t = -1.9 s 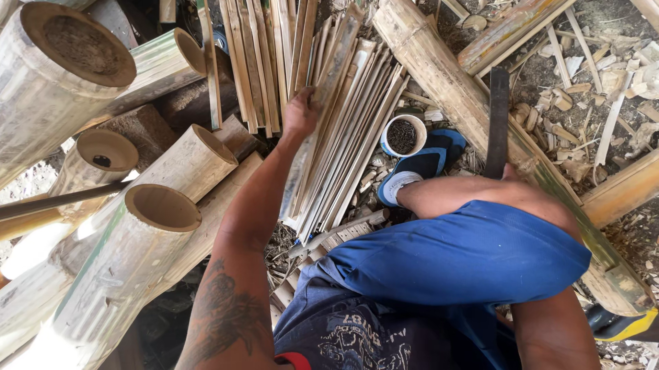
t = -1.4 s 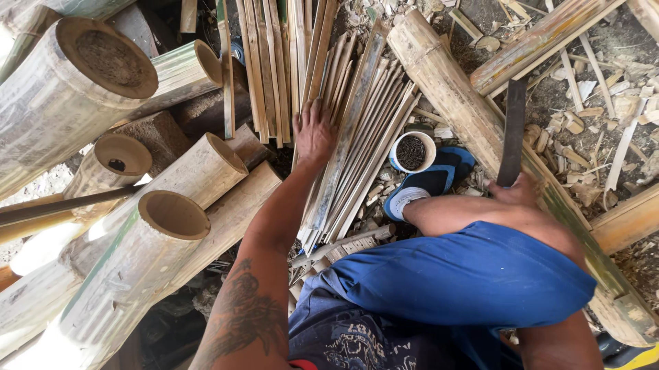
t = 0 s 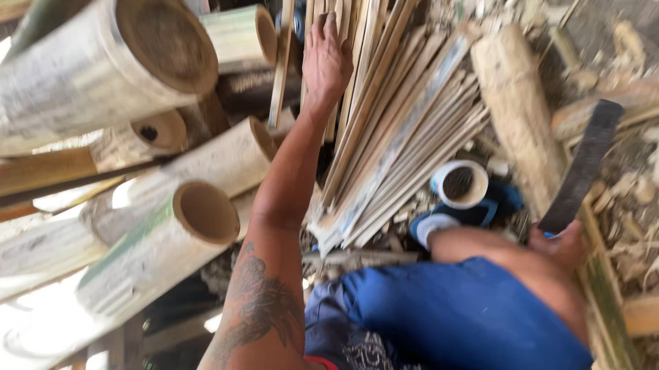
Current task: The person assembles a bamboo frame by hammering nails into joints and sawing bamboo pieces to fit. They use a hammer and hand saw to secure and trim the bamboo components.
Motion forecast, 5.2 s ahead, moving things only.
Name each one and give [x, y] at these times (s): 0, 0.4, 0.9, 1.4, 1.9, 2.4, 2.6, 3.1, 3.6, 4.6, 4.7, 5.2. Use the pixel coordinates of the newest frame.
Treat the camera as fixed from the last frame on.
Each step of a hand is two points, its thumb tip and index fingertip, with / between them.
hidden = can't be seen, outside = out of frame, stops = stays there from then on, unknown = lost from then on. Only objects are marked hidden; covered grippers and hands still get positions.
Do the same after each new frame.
machete with blue handle: [580, 173] [465, 55] [458, 58] [461, 56] [590, 47] [582, 195] [599, 192] [622, 173] [638, 184] [647, 216] outside outside
left hand: [347, 48]/[329, 19] outside outside outside [474, 59]/[481, 52] [619, 70]/outside [606, 167]/[623, 190] [607, 152]/[610, 159] [579, 153]/[601, 161] [578, 158]/[592, 155] [578, 158]/[598, 156] [641, 323]/[628, 298]
right hand: [535, 214]/[551, 218] [479, 102]/[498, 85] [472, 106]/[491, 85] [466, 108]/[487, 87] [535, 111]/[560, 107] [550, 225]/[560, 225] [557, 195]/[566, 201] [592, 166]/[599, 170] [601, 171]/[602, 182] [635, 211]/[639, 213] [652, 256]/outside [603, 364]/outside

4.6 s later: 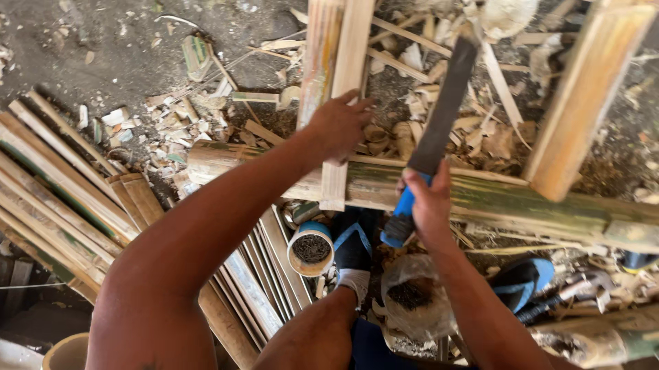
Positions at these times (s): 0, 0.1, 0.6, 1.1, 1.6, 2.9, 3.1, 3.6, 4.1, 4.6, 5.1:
machete with blue handle: [435, 139] [496, 123] [567, 180] [512, 177] [510, 174] [612, 188] [654, 174] [646, 177] [605, 163] stops
short flat bamboo slat: [346, 98] [347, 101] [492, 228] [485, 239] [491, 246] [657, 286] outside outside [572, 256] [510, 189] [407, 147]
claw hammer with black grip: [559, 296] [559, 296] [559, 296] [559, 296] [559, 296] [559, 296] [559, 296] [559, 296] [559, 296] [652, 319] [501, 185]
left hand: [341, 160]/[352, 139] [338, 163]/[354, 137] [534, 222]/[510, 200] [541, 227]/[506, 209] [481, 256]/[487, 210] [574, 287]/[570, 275] [580, 286]/[576, 268] [572, 282]/[565, 257] [549, 244]/[536, 220] [485, 184]/[478, 172] [392, 143]/[390, 125]
right hand: [405, 171]/[418, 157] [451, 197]/[463, 179] [557, 277]/[585, 261] [541, 277]/[562, 263] [537, 272]/[549, 269] [646, 277]/outside outside outside [657, 276]/[621, 268] outside [491, 192]/[494, 174]

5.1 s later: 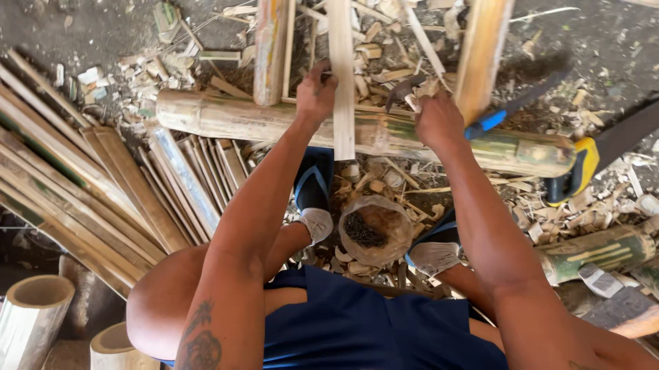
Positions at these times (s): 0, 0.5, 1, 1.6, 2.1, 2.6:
short flat bamboo slat: [342, 74] [311, 30] [293, 26] [294, 21] [288, 23] [288, 23]
claw hammer with black grip: [424, 111] [410, 117] [410, 117] [410, 117] [398, 112] [385, 106]
left hand: [333, 78]/[331, 64] [288, 88]/[289, 80] [283, 190]/[288, 183] [279, 188]/[278, 187] [273, 146]/[275, 152] [289, 92]/[290, 89]
right hand: [415, 114]/[416, 99] [329, 83]/[331, 80] [309, 76]/[315, 70] [298, 82]/[306, 68] [363, 89]/[373, 78] [387, 123]/[389, 115]

